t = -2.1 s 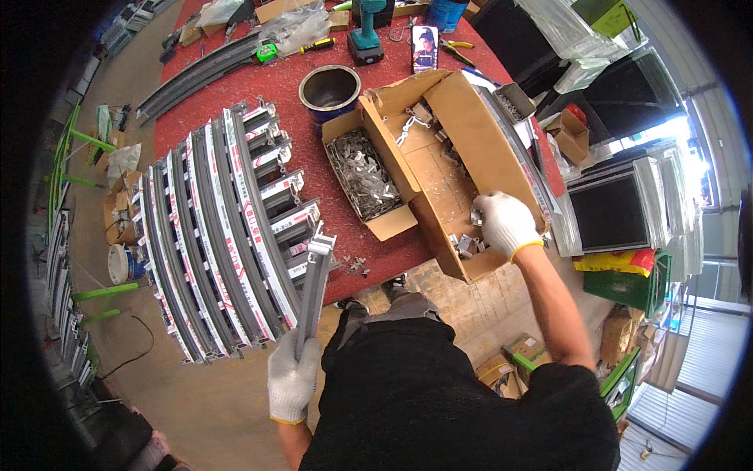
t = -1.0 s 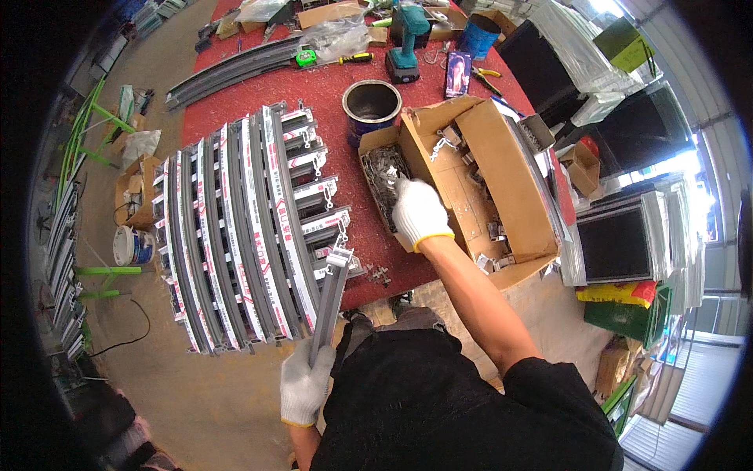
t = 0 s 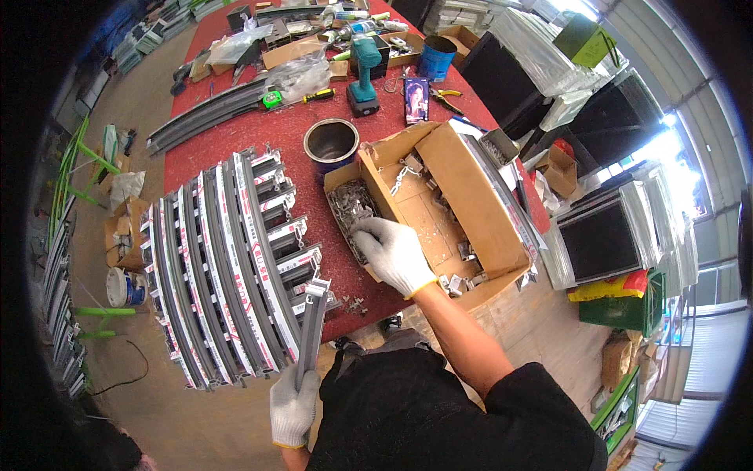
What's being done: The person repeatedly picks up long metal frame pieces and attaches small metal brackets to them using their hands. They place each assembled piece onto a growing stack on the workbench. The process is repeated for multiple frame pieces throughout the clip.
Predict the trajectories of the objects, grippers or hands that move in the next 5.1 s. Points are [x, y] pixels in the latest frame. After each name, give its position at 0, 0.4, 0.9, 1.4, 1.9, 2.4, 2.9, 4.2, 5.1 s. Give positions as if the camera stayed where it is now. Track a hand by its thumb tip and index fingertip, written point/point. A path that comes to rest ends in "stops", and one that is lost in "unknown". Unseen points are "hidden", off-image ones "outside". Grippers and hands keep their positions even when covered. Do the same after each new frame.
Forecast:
gray metal frame piece with corner brackets: [307, 359] [317, 362] [325, 364] [328, 368] [328, 369] [326, 364] [317, 363] [303, 374] [309, 373]
small metal spring clip: [354, 231] [395, 241] [357, 272] [352, 278] [349, 283] [346, 283] [323, 283] hidden hidden
small metal screw: hidden hidden hidden hidden hidden hidden hidden [359, 304] [387, 291]
left hand: [311, 374]/[306, 371] [323, 377]/[315, 372] [326, 385]/[324, 388] [331, 392]/[328, 399] [330, 393]/[326, 400] [326, 390]/[327, 400] [321, 390]/[316, 396] [305, 384]/[312, 390] [311, 387]/[317, 393]
right hand: [358, 236]/[356, 230] [402, 248]/[398, 235] [372, 265]/[361, 259] [363, 269]/[351, 265] [357, 273]/[347, 270] [353, 273]/[343, 268] [340, 283]/[328, 279] [360, 311]/[368, 310] [393, 295]/[391, 288]

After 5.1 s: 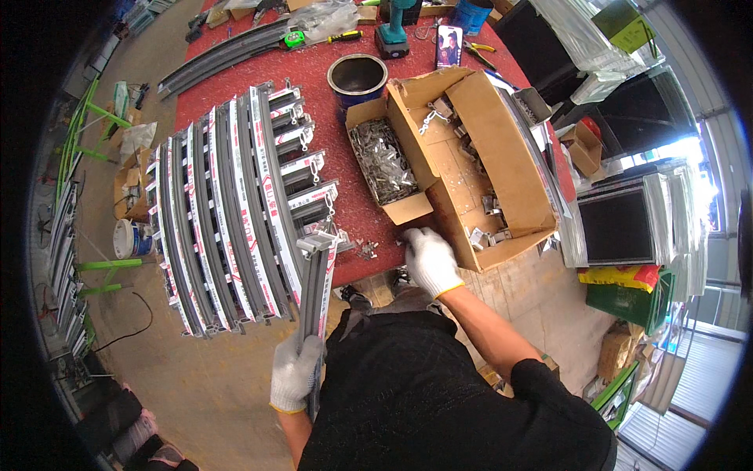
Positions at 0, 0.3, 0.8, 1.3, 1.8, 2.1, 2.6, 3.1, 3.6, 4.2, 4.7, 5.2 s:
gray metal frame piece with corner brackets: [313, 321] [313, 319] [312, 314] [320, 312] [323, 323] [326, 324] [328, 329] [318, 330] [309, 321] [262, 262] [250, 228] [208, 179]
small metal screw: [402, 240] [403, 240] [395, 239] [383, 208] [369, 214] [363, 231] [360, 243] hidden hidden hidden hidden hidden
left hand: [314, 337]/[319, 344] [313, 336]/[318, 339] [312, 333]/[317, 338] [320, 336]/[321, 338] [319, 351]/[322, 351] [321, 354]/[325, 355] [324, 353]/[322, 358] [318, 356]/[335, 352] [305, 342]/[330, 344] [261, 240]/[286, 262] [238, 190]/[264, 200] [199, 292]/[221, 282]
right hand: [408, 245]/[407, 237] [400, 243]/[409, 243] [395, 240]/[398, 236] [391, 220]/[384, 212] [382, 211]/[371, 197] [371, 226]/[362, 211] [382, 241]/[357, 224] [374, 234]/[344, 232] [371, 248]/[337, 209] [293, 307]/[304, 292] [261, 272]/[288, 250] [235, 184]/[240, 165]

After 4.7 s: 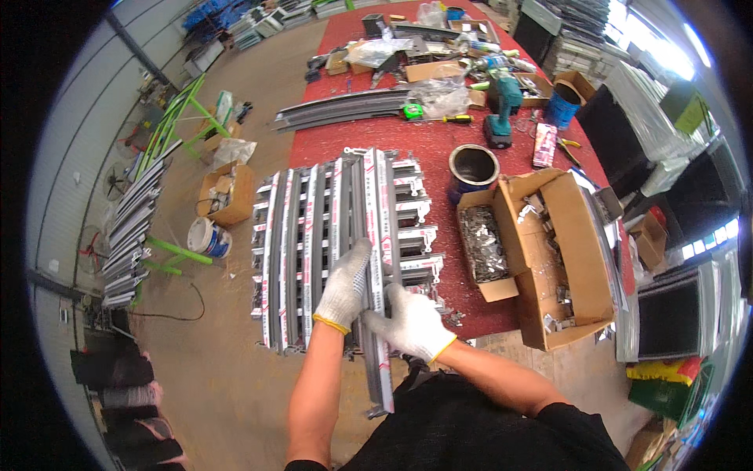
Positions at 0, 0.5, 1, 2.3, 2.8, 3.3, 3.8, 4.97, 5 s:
gray metal frame piece with corner brackets: [373, 277] [339, 224] [326, 202] [346, 201] stops
bundle of gray metal frame pieces: [351, 107] [351, 107] [351, 107] [346, 112] [355, 106] [385, 114] [398, 131] stops
left hand: [361, 240]/[378, 255] [299, 313]/[315, 312] [277, 358]/[293, 352] [292, 367]/[301, 366] [294, 357]/[312, 361] [292, 356]/[305, 355] [295, 353]/[307, 352] [309, 360]/[321, 355] [308, 358]/[321, 354]
right hand: [366, 314]/[390, 302] [357, 234]/[362, 218] [347, 209]/[342, 197] [362, 115]/[359, 102] [367, 113]/[366, 98] [407, 129]/[410, 111] [415, 139]/[418, 129] [402, 139]/[405, 133] [402, 140]/[405, 136]

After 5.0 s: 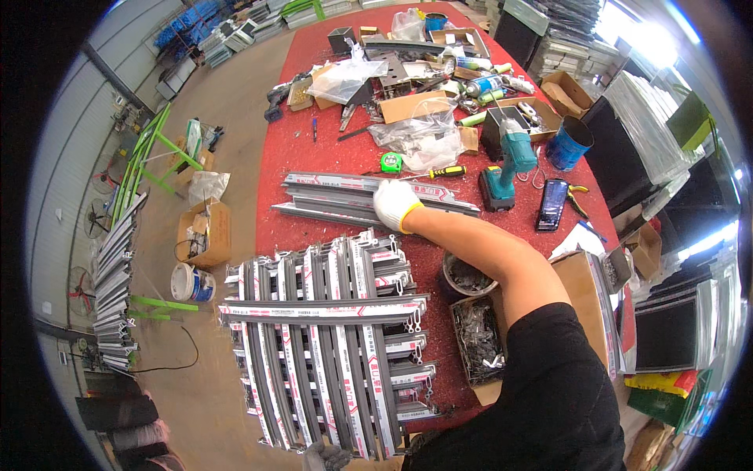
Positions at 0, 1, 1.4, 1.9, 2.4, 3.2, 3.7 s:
gray metal frame piece with mitered ends: [374, 197] [369, 427] outside [424, 464] [431, 454] [425, 443] [431, 448]
silver corner bracket: hidden hidden hidden hidden [501, 292] [551, 363] [526, 392]
left hand: [311, 455]/[322, 445] [349, 446]/[326, 430] outside/[373, 468] outside/[414, 462] outside/[425, 465] [424, 459]/[424, 449] [429, 464]/[431, 452]
right hand: [381, 198]/[384, 191] [370, 459]/[366, 441] outside/[430, 470] [510, 417]/[503, 412] [507, 304]/[499, 293] [559, 361]/[548, 361] [529, 399]/[521, 369]

